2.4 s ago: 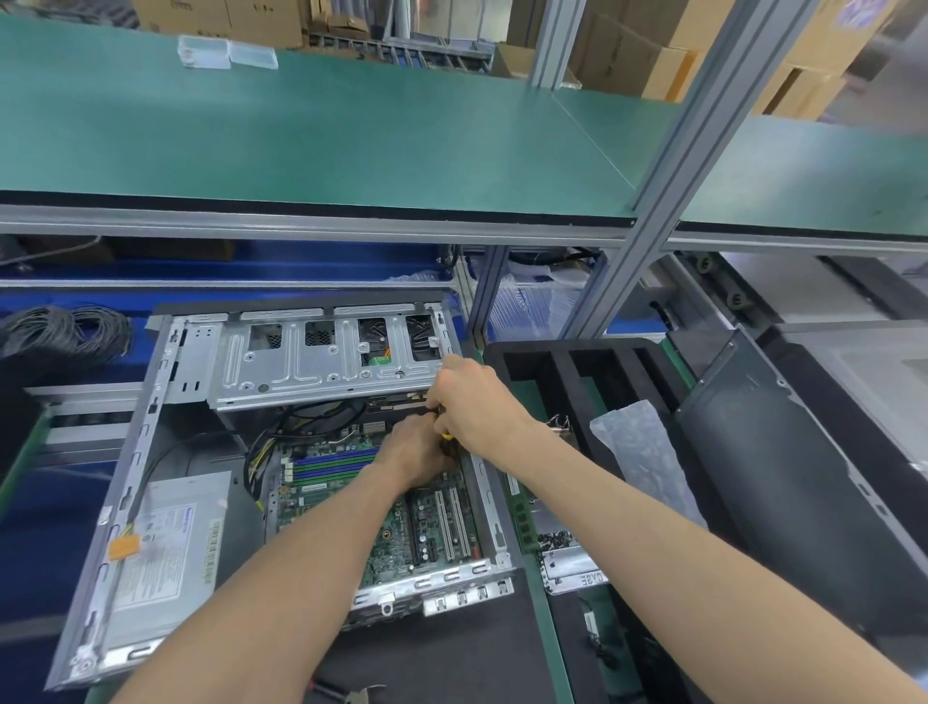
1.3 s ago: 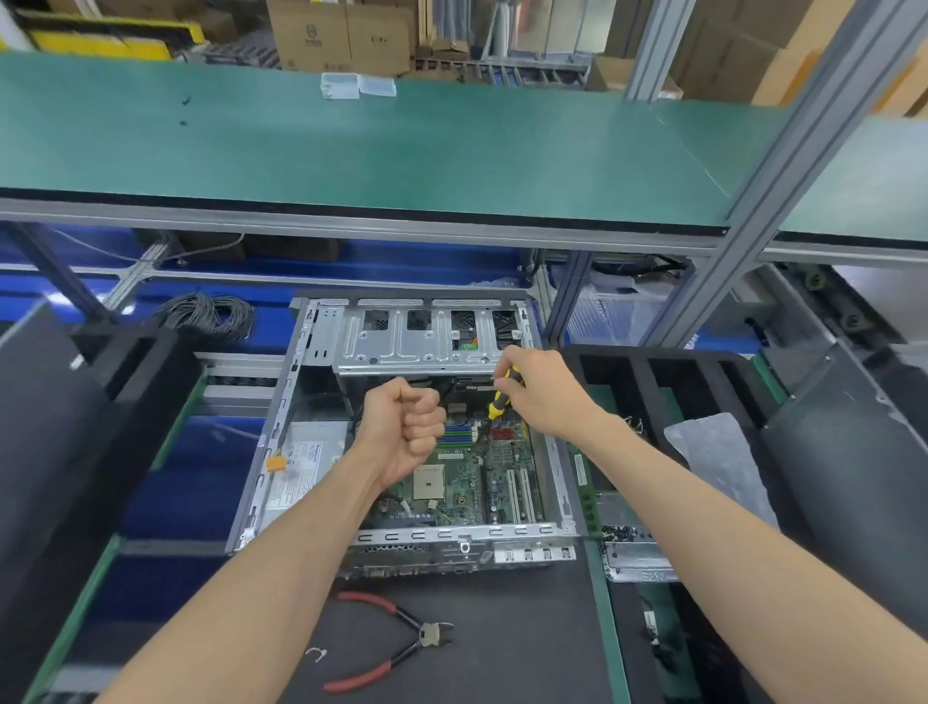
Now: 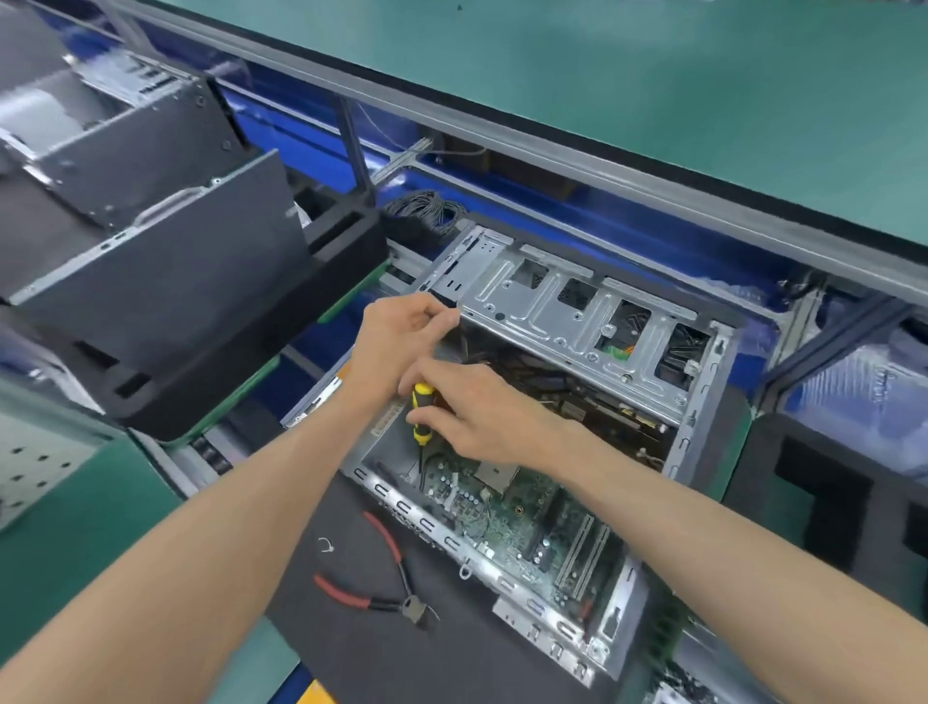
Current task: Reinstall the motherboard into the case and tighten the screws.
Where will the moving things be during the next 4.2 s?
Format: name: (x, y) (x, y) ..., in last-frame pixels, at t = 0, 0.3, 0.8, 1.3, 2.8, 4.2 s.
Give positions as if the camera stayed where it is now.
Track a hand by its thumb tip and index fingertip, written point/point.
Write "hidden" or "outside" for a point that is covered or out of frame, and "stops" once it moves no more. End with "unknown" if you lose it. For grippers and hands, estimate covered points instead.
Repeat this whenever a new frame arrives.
yellow and black screwdriver: (422, 433) (413, 442) (412, 447) (412, 443) hidden (407, 443)
left hand: (454, 309)/(452, 321) (426, 304)/(445, 320) (421, 309)/(438, 328) (441, 330)/(446, 349) (431, 434)/(372, 445) (420, 433)/(362, 439)
right hand: (412, 406)/(409, 389) (401, 425)/(400, 405) (394, 445)/(401, 422) (396, 452)/(401, 430) (402, 467)/(409, 456) (407, 464)/(411, 457)

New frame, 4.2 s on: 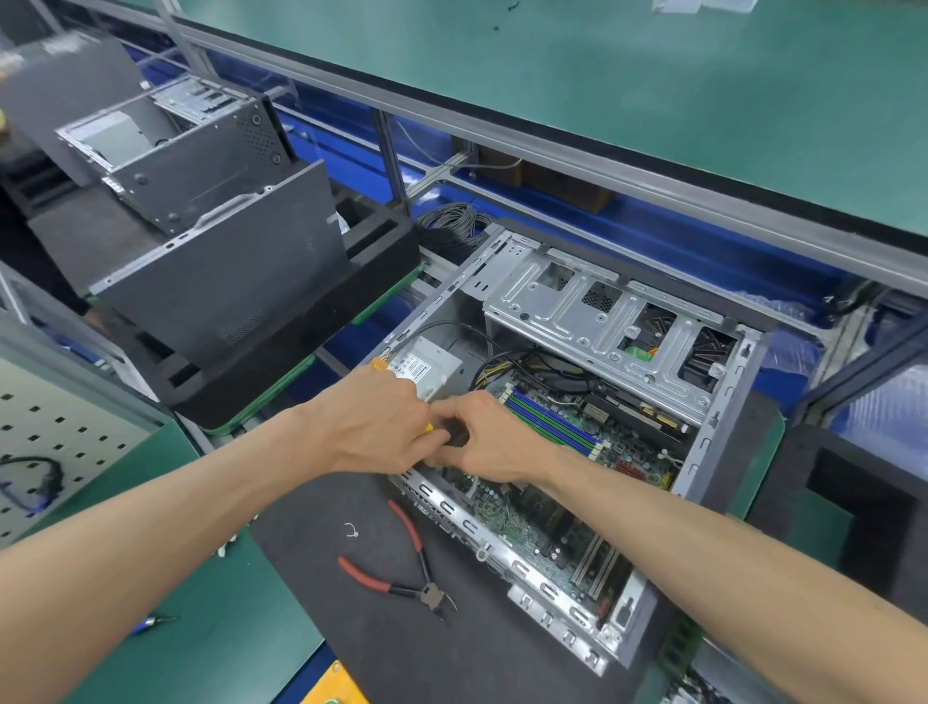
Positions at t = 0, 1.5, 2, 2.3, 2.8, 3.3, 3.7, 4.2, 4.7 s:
yellow and black screwdriver: (431, 431) (434, 425) (434, 422) (433, 429) (444, 429) (444, 425) (437, 425) (434, 425) (455, 398)
left hand: (444, 422)/(389, 425) (452, 416)/(392, 422) (457, 418)/(394, 418) (445, 424)/(402, 417) (441, 386)/(388, 416) (425, 404)/(414, 407) (447, 414)/(433, 402) (442, 417)/(428, 406) (412, 389)/(411, 399)
right hand: (430, 451)/(434, 445) (424, 452)/(445, 438) (421, 450)/(443, 435) (441, 439)/(446, 448) (431, 434)/(437, 424) (429, 425)/(452, 422) (421, 435)/(438, 426) (421, 437)/(440, 428) (444, 380)/(461, 381)

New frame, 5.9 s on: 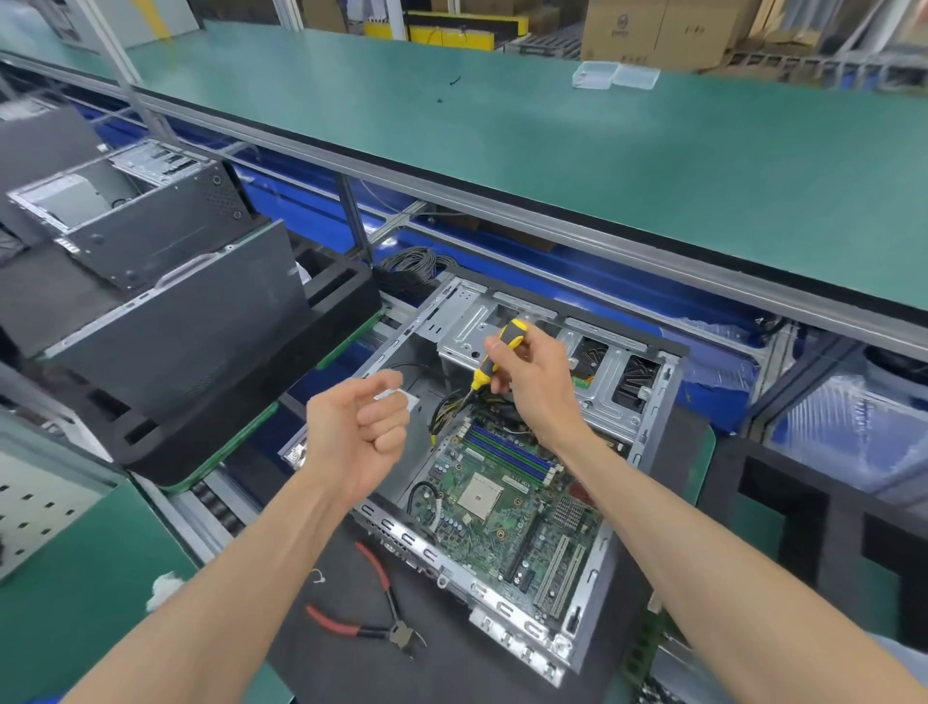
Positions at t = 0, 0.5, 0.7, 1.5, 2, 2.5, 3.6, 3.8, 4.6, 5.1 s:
yellow and black screwdriver: (483, 375) (505, 383) (522, 387) (548, 415) (541, 411) (507, 433) (479, 540) (476, 547) (476, 558) (474, 562)
bunch of small black screws: hidden (476, 494) (551, 530) hidden hidden hidden hidden hidden hidden hidden
left hand: (387, 392)/(383, 395) (462, 418)/(531, 415) (531, 447)/(613, 454) (694, 576)/(742, 572) (688, 544)/(735, 557) (444, 406)/(464, 422) (435, 420)/(369, 352) stops
right hand: (491, 337)/(493, 353) (505, 355)/(518, 369) (529, 357)/(536, 370) (563, 388)/(570, 391) (547, 383)/(557, 390) (502, 407)/(513, 406) (465, 543)/(470, 525) (467, 555)/(469, 534) (470, 568)/(474, 546) (481, 562)/(479, 552)

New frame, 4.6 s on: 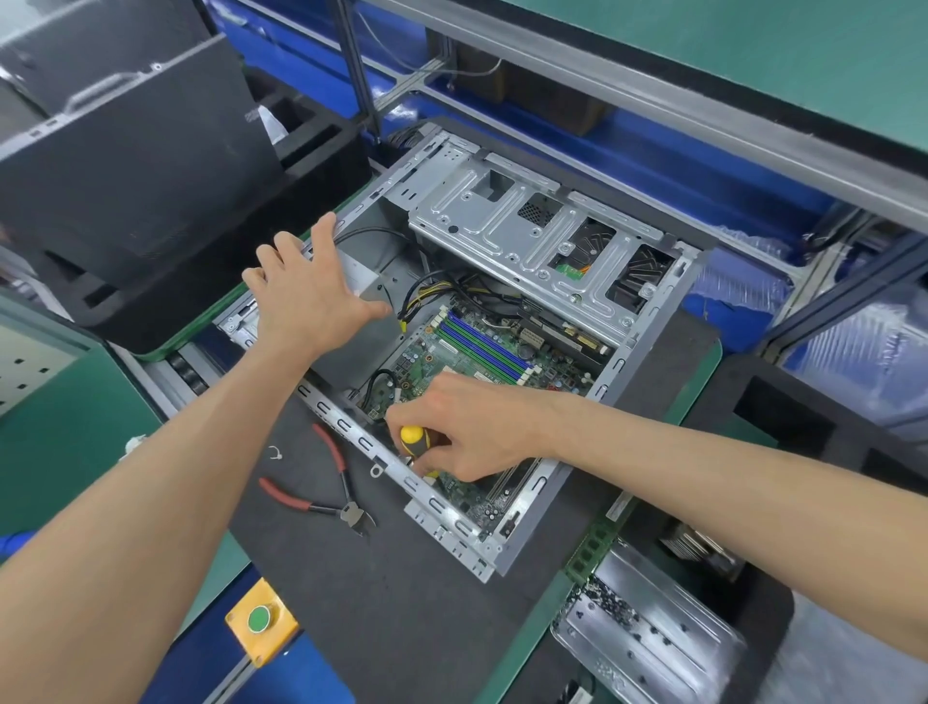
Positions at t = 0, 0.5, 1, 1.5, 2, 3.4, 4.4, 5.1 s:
yellow and black screwdriver: (420, 453) (418, 457) (416, 453) (417, 453) (423, 454) (427, 446) (434, 463) (432, 497)
left hand: (394, 301)/(327, 218) (394, 301)/(325, 215) (394, 304)/(325, 219) (431, 463)/(434, 454) (433, 466)/(433, 441) (452, 452)/(413, 443) (465, 473)/(408, 456) (462, 503)/(446, 494)
right hand: (413, 463)/(420, 441) (427, 457)/(424, 448) (418, 476)/(423, 465) (420, 481)/(431, 460) (421, 484)/(438, 446) (425, 486)/(434, 446) (450, 480)/(449, 464) (451, 504)/(458, 501)

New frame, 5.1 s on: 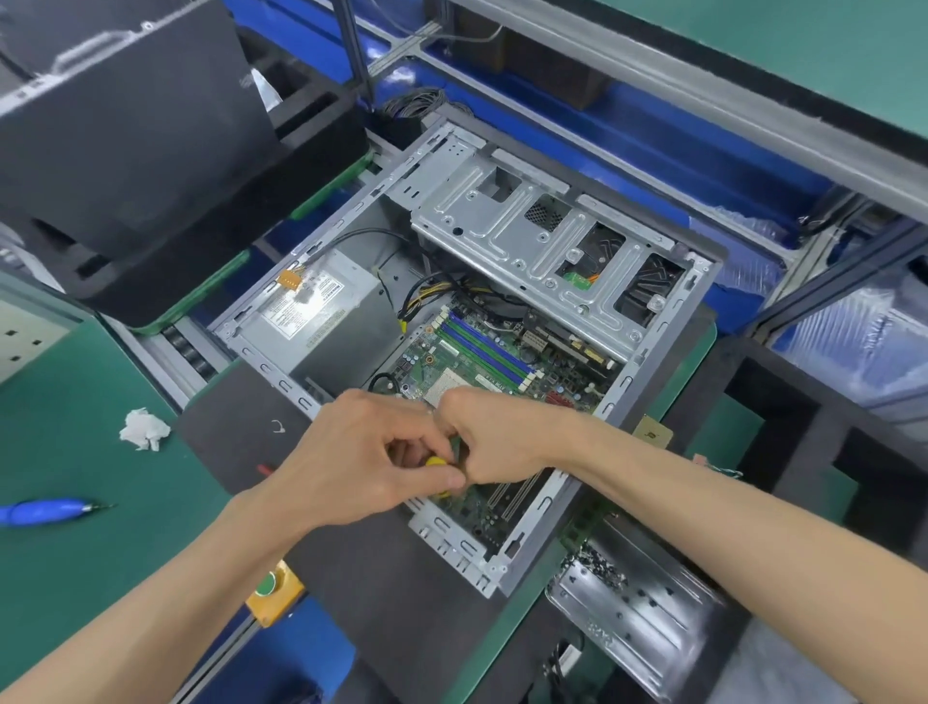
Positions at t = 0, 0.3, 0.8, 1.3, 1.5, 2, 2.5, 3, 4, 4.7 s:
yellow and black screwdriver: (438, 470) (437, 459) (441, 462) (429, 449) (440, 440) (446, 455) (446, 455) (449, 422) (457, 402) (448, 443)
left hand: (469, 476)/(453, 467) (470, 473)/(441, 451) (460, 467)/(432, 452) (457, 453)/(413, 443) (460, 439)/(420, 421) (415, 370)/(415, 395) (412, 358)/(420, 392) (417, 399)/(430, 398) (398, 433)/(433, 434) (400, 436)/(412, 426)
right hand: (455, 477)/(462, 474) (433, 496)/(443, 460) (432, 498)/(433, 461) (417, 489)/(429, 449) (439, 457)/(446, 444) (459, 446)/(437, 447) (414, 439)/(446, 432) (435, 402)/(435, 384) (445, 365)/(452, 360) (430, 421)/(439, 416)

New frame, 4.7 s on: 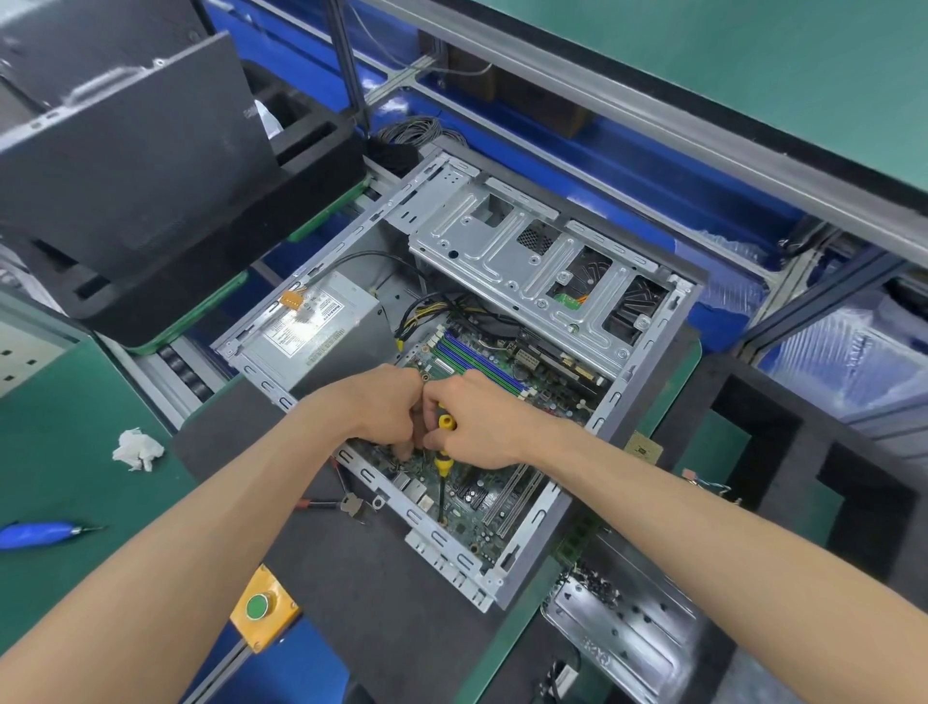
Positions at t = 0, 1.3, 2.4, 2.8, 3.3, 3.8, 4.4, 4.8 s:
yellow and black screwdriver: (444, 459) (456, 409) (434, 418) (436, 413) (437, 420) (456, 458) (460, 507) (458, 511)
left hand: (397, 452)/(409, 443) (406, 371)/(431, 377) (424, 349)/(433, 367) (451, 379)/(418, 384) (443, 387)/(418, 395) (434, 366)/(418, 396) (437, 366)/(423, 396) (437, 370)/(412, 397)
right hand: (427, 437)/(435, 433) (447, 374)/(453, 369) (418, 431)/(426, 408) (412, 432)/(453, 418) (414, 437)/(451, 428) (443, 463)/(445, 452) (459, 508)/(452, 505) (457, 515)/(448, 510)

